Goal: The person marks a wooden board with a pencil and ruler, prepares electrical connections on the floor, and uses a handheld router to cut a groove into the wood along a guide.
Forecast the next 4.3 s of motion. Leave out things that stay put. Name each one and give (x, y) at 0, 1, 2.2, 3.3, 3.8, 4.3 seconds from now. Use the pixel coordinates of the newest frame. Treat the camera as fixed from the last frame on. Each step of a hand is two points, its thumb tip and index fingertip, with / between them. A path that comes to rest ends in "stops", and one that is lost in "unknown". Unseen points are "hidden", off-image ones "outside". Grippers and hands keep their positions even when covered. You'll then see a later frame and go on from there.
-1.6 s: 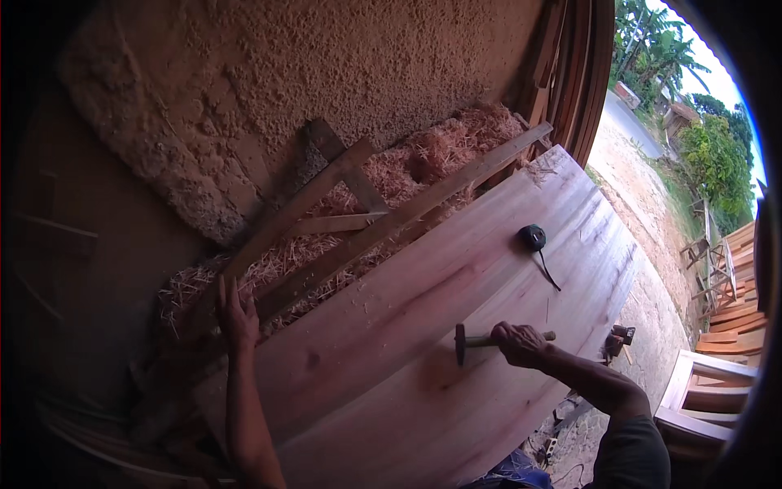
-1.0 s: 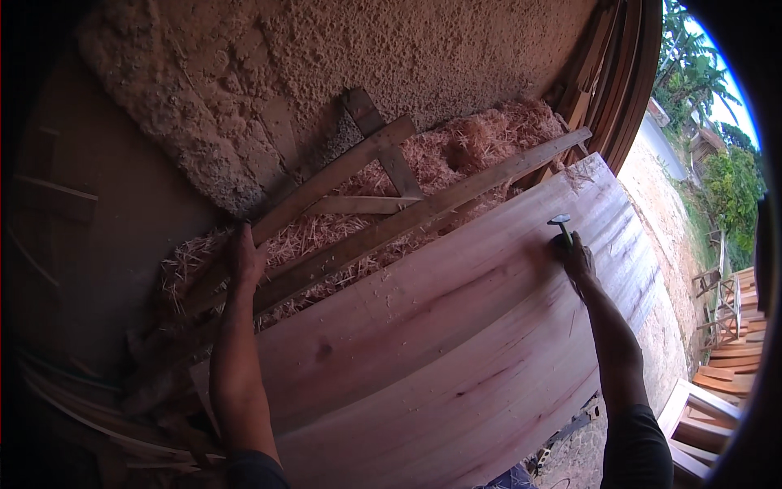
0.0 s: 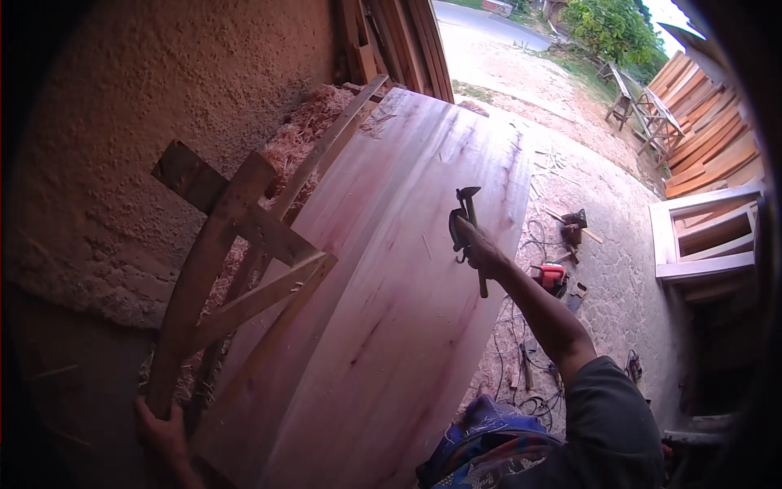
wooden T-square guide with braces: (226, 287) (372, 351) (512, 354) hidden hidden hidden
green-handled hammer: (473, 220) (563, 429) (578, 444) (572, 419) stops
dark tape measure: (459, 227) (561, 425) (573, 443) hidden hidden hidden
blue-gray power cord with plug: hidden (539, 305) (539, 305) (539, 305) (558, 338) (592, 327)
left hand: (170, 407)/(144, 395) (321, 319)/(325, 296) (551, 386)/(552, 371) (553, 360)/(557, 355) (549, 360)/(555, 356) (545, 377)/(548, 373)
right hand: (461, 218)/(460, 236) (557, 426)/(548, 439) (574, 439)/(568, 449) (562, 402)/(565, 402) (562, 360)/(563, 362) (575, 392)/(579, 395)

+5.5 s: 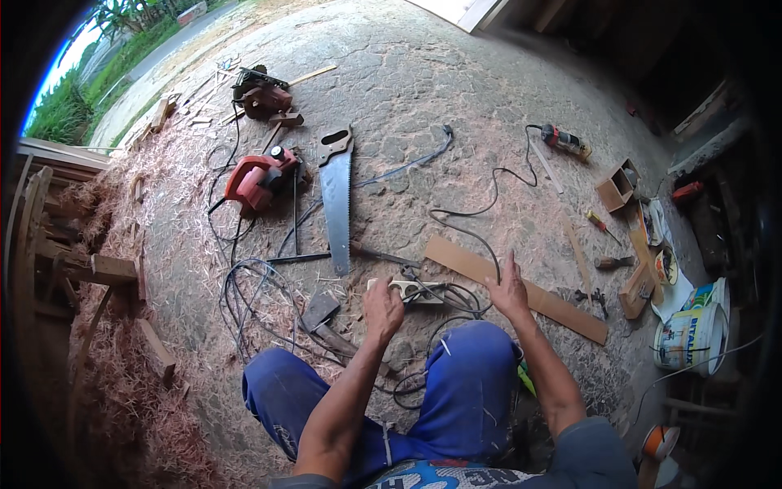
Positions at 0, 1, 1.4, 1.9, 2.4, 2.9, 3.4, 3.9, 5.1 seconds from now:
corded handheld router with red band: (565, 142) (565, 142) (565, 142) (565, 142) (565, 142) (565, 142) (565, 142) (576, 154) (549, 166)
white power strip: (407, 291) (403, 288) (391, 291) (389, 291) (412, 289) (399, 293) stops
left hand: (394, 291)/(388, 279) (410, 323)/(402, 301) (408, 326)/(401, 304) (398, 325)/(395, 313) (361, 265)/(362, 257) (369, 295)/(366, 287) (376, 300)/(371, 291) (411, 275)/(410, 262) (211, 460)/(200, 452)
right hand: (472, 272)/(474, 256) (408, 285)/(411, 281) (394, 292)/(394, 286) (387, 297)/(388, 295) (377, 295)/(380, 294) (514, 189)/(532, 181) (509, 191)/(518, 182) (508, 211)/(508, 214) (532, 170)/(549, 181)

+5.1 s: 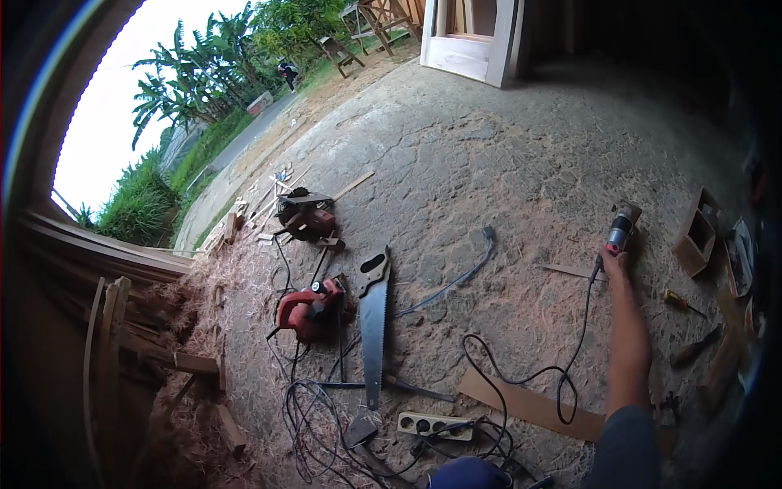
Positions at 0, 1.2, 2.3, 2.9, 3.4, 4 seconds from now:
corded handheld router with red band: (621, 230) outside hidden hidden hidden hidden
right hand: (600, 246)/(622, 252) outside unknown

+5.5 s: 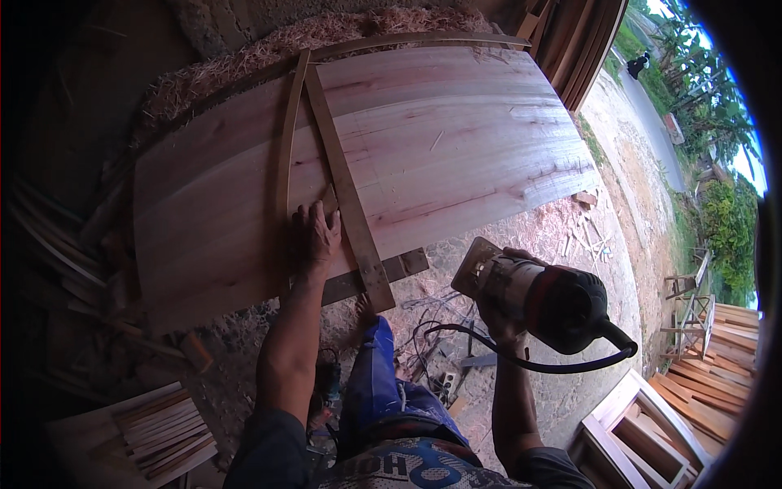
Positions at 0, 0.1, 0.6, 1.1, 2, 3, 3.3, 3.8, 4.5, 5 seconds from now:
corded handheld router with red band: (538, 296) (537, 295) (531, 292) (524, 289) (481, 230) (664, 321) (657, 294) (523, 278) (473, 262) (479, 255)
left hand: (336, 213)/(320, 208) (338, 217)/(321, 210) (341, 213)/(324, 206) (339, 213)/(323, 203) (471, 227)/(469, 186) (431, 281)/(456, 237) (215, 138)/(270, 112) (255, 331)/(274, 310) (435, 301)/(444, 242) (412, 219)/(416, 195)

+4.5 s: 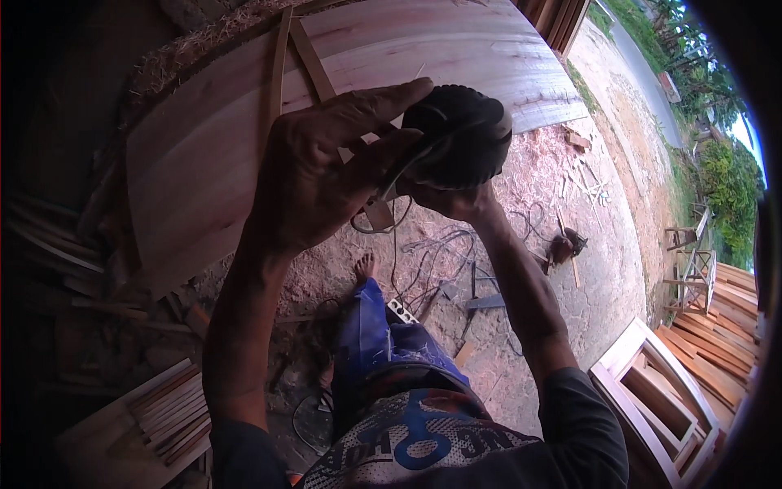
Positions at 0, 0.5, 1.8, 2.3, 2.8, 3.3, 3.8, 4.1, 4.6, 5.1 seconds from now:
wooden T-square guide with braces: (305, 76) (305, 76) (324, 126) (324, 126) (327, 121) (327, 119) (326, 116) stops
corded handheld router with red band: (455, 138) (466, 160) (453, 179) (432, 178) (425, 178) (429, 186) (422, 178) (418, 177) (407, 155) (396, 129)
left hand: (415, 149)/(417, 96) (390, 103)/(394, 89) (328, 148)/(311, 131) (329, 147)/(312, 128) (329, 148)/(315, 123) unknown
right hand: (400, 192)/(418, 121) (422, 194)/(423, 161) (427, 199)/(423, 171) (420, 188)/(411, 162) (402, 184)/(396, 171) (405, 188)/(404, 167) (392, 188)/(393, 159) (396, 187)/(393, 163) (383, 176)/(384, 153) (376, 158)/(376, 138)

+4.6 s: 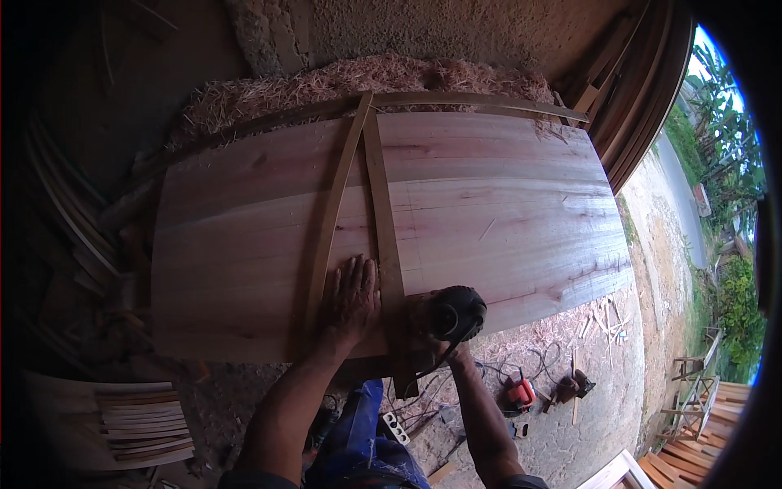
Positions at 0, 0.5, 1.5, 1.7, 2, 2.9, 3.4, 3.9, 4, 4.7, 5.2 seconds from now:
wooden T-square guide with braces: (381, 263) (379, 262) (380, 258) (379, 257) (381, 256) (379, 253) (381, 251) (380, 247) (381, 247) (382, 243) (386, 238)
corded handheld router with red band: (451, 315) (447, 278) (433, 209) (429, 195) (429, 178) (417, 136) (414, 120) (407, 103) (408, 100) (405, 83) (413, 79)
right hand: (421, 331)/(428, 307) (418, 304)/(424, 282) (412, 238)/(421, 216) (408, 224)/(418, 202) (408, 207)/(419, 186) (397, 168)/(414, 146) (395, 150)/(409, 132) (389, 132)/(404, 116) (390, 129)/(404, 113) (387, 110)/(399, 96) (395, 103)/(409, 88)

